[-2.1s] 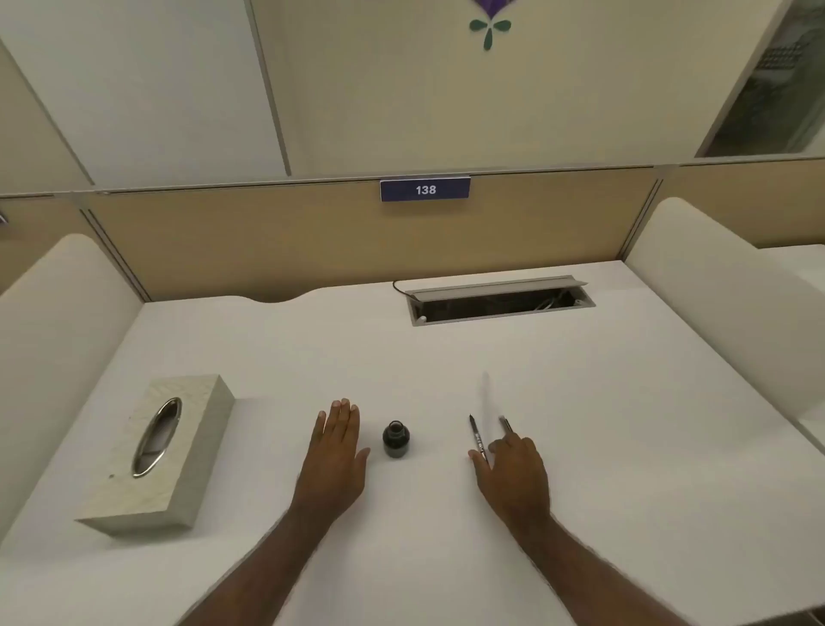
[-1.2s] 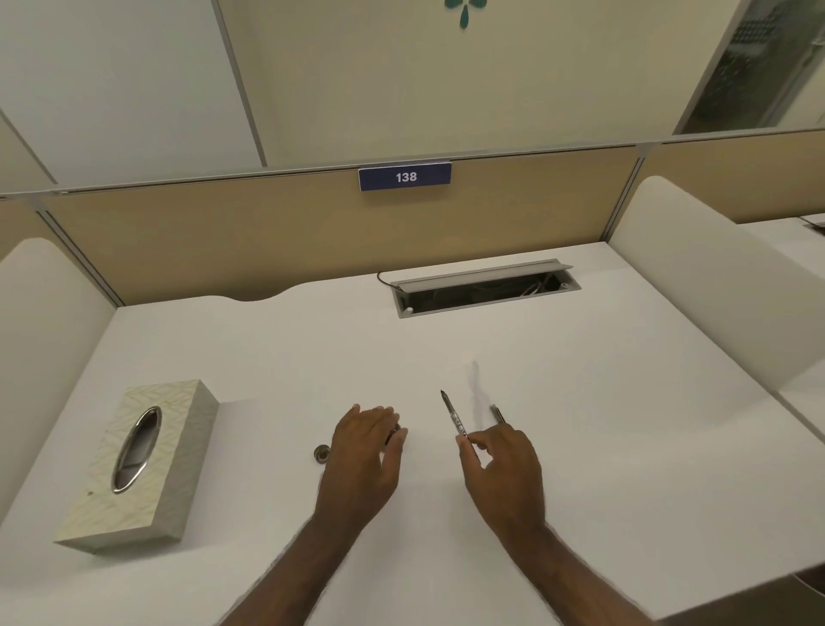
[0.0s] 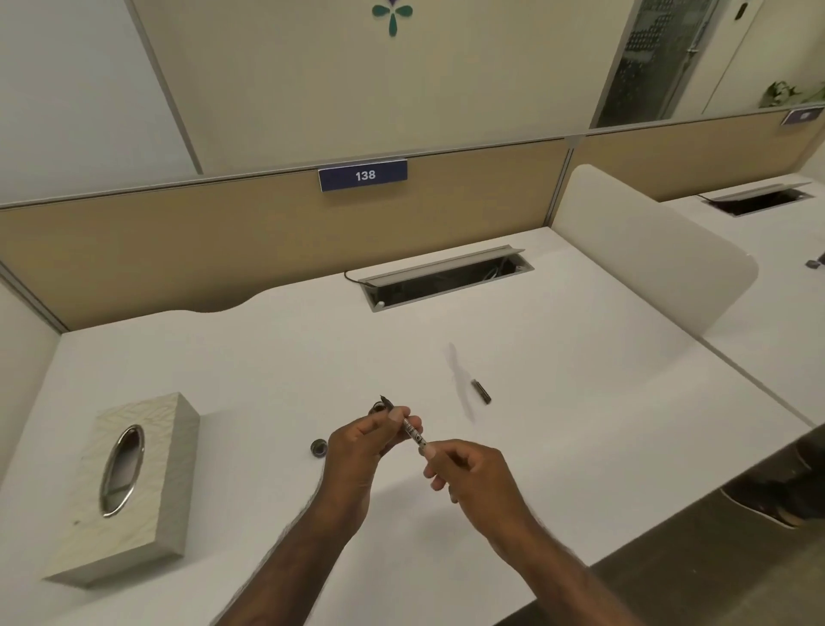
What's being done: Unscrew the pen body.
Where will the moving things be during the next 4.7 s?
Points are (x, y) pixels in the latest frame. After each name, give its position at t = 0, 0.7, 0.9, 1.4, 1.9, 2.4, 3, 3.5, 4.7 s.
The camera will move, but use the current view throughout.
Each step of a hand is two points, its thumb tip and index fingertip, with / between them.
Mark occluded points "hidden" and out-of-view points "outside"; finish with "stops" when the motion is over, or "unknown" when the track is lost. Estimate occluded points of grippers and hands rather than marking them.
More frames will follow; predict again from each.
fountain pen nib section with red-tipped converter: (398, 414) (416, 391) (417, 393) (416, 406) (411, 414) stops
silver pen barrel: (419, 440) (442, 415) (444, 418) (445, 429) (443, 442) (441, 444) (440, 438) (438, 438) (475, 418)
left hand: (399, 414)/(411, 417) (417, 392)/(429, 392) (418, 390)/(429, 391) (414, 404)/(425, 403) (410, 411)/(423, 413) (408, 412)/(419, 413) (407, 406)/(419, 407) (407, 406)/(417, 407) (398, 402)/(406, 402)
right hand: (430, 448)/(424, 455) (449, 428)/(453, 419) (454, 428)/(450, 424) (453, 440)/(449, 429) (456, 439)/(443, 438) (453, 449)/(441, 445) (453, 438)/(438, 434) (446, 439)/(432, 439) (481, 426)/(481, 428)

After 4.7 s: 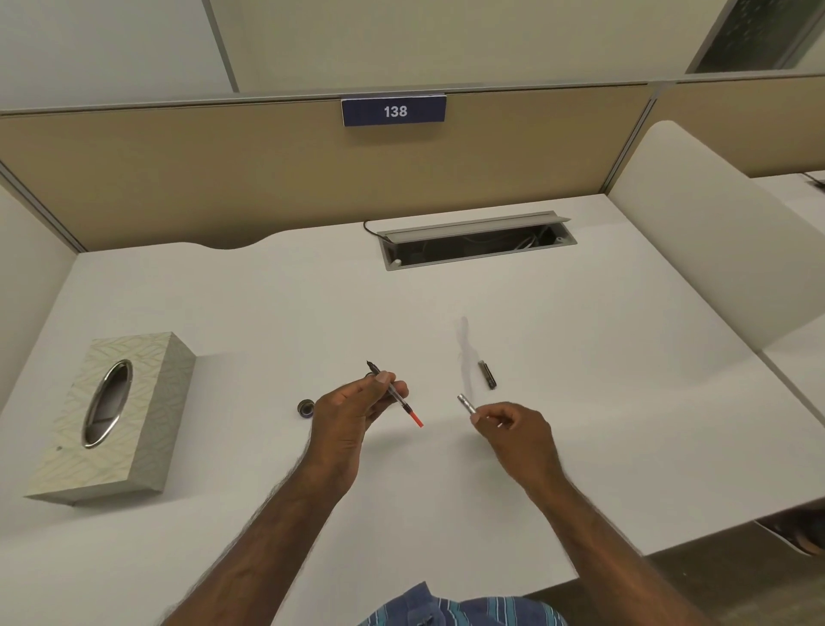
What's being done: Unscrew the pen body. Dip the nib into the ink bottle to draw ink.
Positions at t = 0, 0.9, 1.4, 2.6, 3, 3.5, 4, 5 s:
fountain pen nib section with red-tipped converter: (394, 392) (391, 396) (384, 391) (383, 370) (370, 374) (370, 370) stops
silver pen barrel: (470, 408) (473, 387) (478, 399) (478, 399) hidden hidden hidden hidden
left hand: (385, 382)/(394, 383) (380, 386)/(390, 389) (374, 383)/(386, 384) (354, 384)/(359, 368) (358, 370)/(370, 367) (366, 374)/(374, 368) stops
right hand: (476, 417)/(475, 420) (466, 389)/(471, 391) (410, 420)/(408, 422) (405, 356)/(402, 353) (383, 355)/(375, 352) (376, 353)/(370, 351) (373, 351)/(377, 357) (375, 350)/(377, 348)

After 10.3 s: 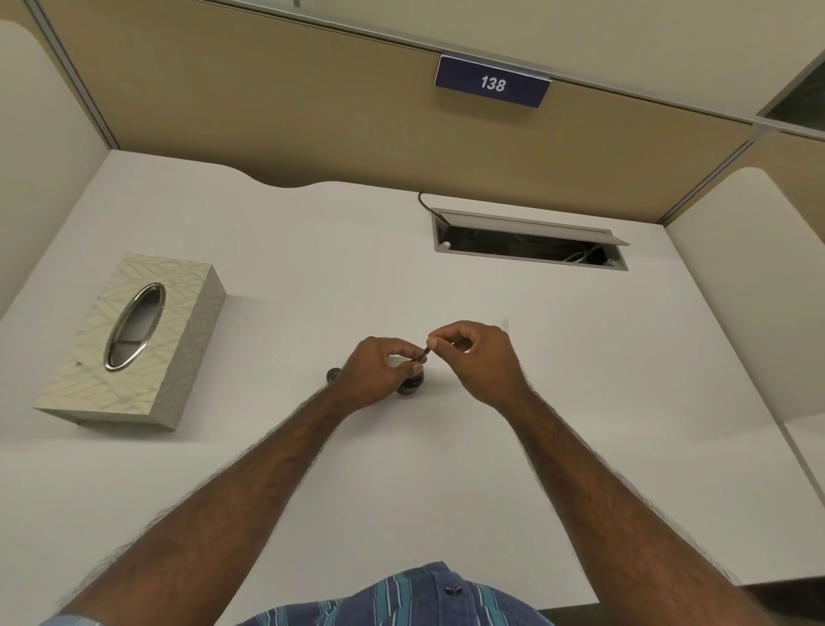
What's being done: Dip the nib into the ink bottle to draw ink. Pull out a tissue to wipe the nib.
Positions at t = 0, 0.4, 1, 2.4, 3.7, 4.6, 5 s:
fountain pen nib section with red-tipped converter: (424, 354) (424, 355) (424, 354) (435, 353) (443, 363) (459, 362) (452, 367)
left hand: (416, 365)/(422, 360) (417, 366)/(422, 360) (416, 366)/(422, 361) (401, 360)/(412, 350) (396, 368)/(402, 363) (437, 356)/(448, 362) (433, 354)/(443, 364)
right hand: (434, 340)/(434, 342) (435, 340)/(436, 342) (436, 338)/(437, 335) (461, 335)/(458, 329) (478, 354)/(475, 355) (487, 378)/(483, 378) (481, 388)/(476, 383)

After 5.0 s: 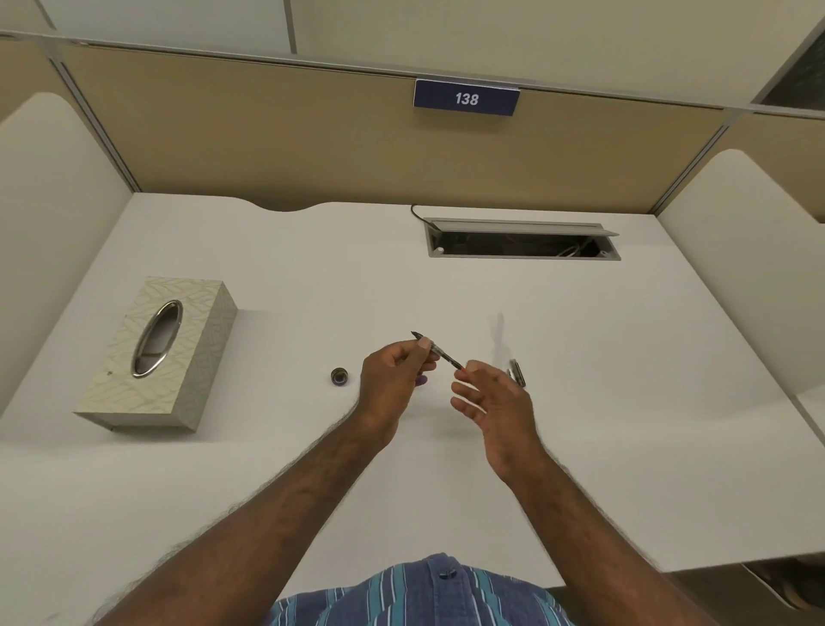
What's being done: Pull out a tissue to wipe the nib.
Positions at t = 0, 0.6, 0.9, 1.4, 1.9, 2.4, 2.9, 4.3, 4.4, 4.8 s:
fountain pen nib section with red-tipped converter: (442, 354) (427, 369) (406, 364) (370, 356) (345, 348) (343, 350) (343, 349) (355, 354) (356, 359) (398, 368)
white tissue: hidden hidden hidden hidden hidden hidden hidden (280, 323) (300, 333) (373, 338)
left hand: (423, 342)/(433, 351) (414, 353)/(421, 361) (363, 351)/(382, 348) (210, 318)/(227, 319) (158, 353)/(167, 338) (162, 341)/(171, 336) (152, 336)/(157, 342) (246, 311)/(247, 315) (272, 319)/(277, 324) (335, 320)/(363, 326)
right hand: (470, 371)/(466, 367) (432, 370)/(426, 375) (408, 362)/(403, 372) (370, 354)/(366, 361) (347, 345)/(343, 352) (344, 346)/(341, 355) (344, 346)/(342, 354) (357, 353)/(354, 361) (358, 359)/(356, 365) (402, 368)/(399, 370)

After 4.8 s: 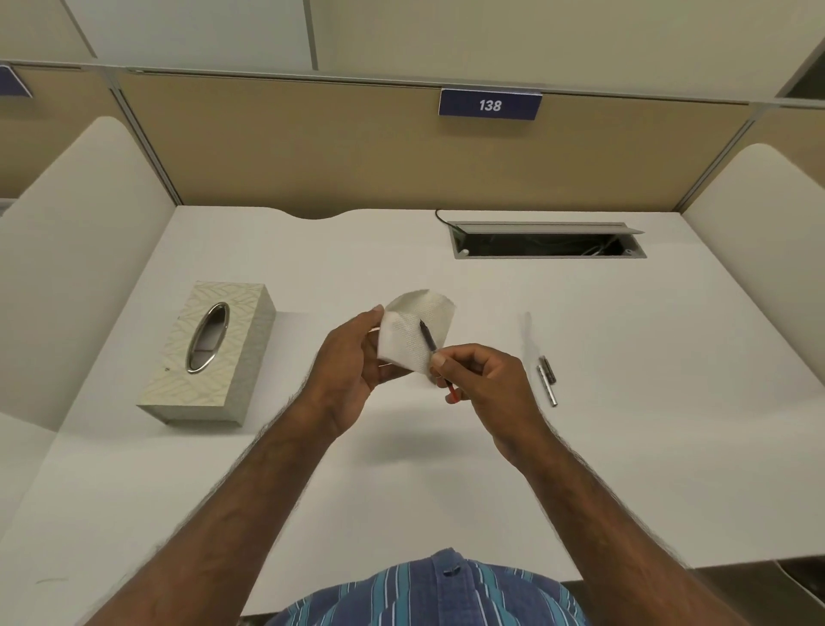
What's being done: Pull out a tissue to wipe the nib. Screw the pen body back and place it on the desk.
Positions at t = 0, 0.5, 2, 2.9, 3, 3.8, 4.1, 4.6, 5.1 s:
fountain pen nib section with red-tipped converter: (438, 359) (463, 364) (467, 361) (467, 374) (466, 373) (471, 377) (485, 372) (488, 383) (486, 383)
white tissue: (414, 330) (456, 326) (442, 349) (462, 328) (460, 327) (410, 337) (413, 367) hidden hidden
left hand: (378, 314)/(404, 319) (445, 343)/(459, 338) (440, 326)/(445, 329) (452, 329)/(468, 332) (450, 326)/(467, 333) (409, 328)/(423, 324) (415, 356)/(429, 363) (483, 371)/(487, 377) (478, 365)/(484, 371)
right hand: (442, 359)/(439, 361) (466, 362)/(461, 366) (470, 361)/(469, 367) (463, 359)/(459, 365) (461, 360)/(456, 364) (473, 373)/(466, 380) (487, 369)/(480, 377) (489, 381)/(483, 388) (528, 384)/(528, 388)

